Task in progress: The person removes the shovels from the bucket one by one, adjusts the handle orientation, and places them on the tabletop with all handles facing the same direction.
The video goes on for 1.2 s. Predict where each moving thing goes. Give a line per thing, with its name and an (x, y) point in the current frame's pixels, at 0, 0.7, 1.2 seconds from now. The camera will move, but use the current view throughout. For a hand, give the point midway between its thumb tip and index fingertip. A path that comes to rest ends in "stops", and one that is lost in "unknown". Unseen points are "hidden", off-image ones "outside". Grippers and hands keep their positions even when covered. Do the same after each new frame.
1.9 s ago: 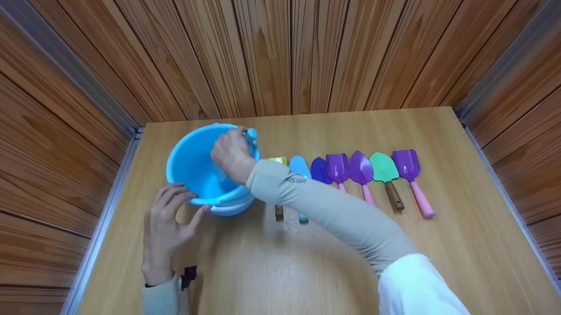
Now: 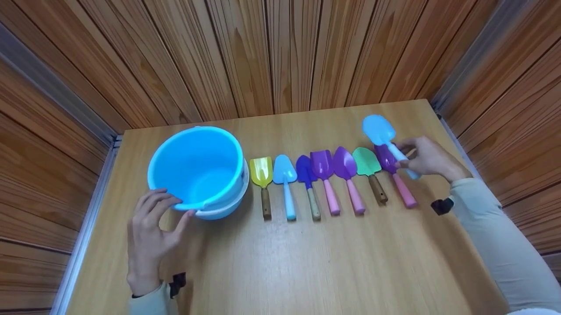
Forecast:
light blue toy shovel: (389, 144) (416, 162) (418, 166)
right hand: (398, 160) (423, 172) (425, 177)

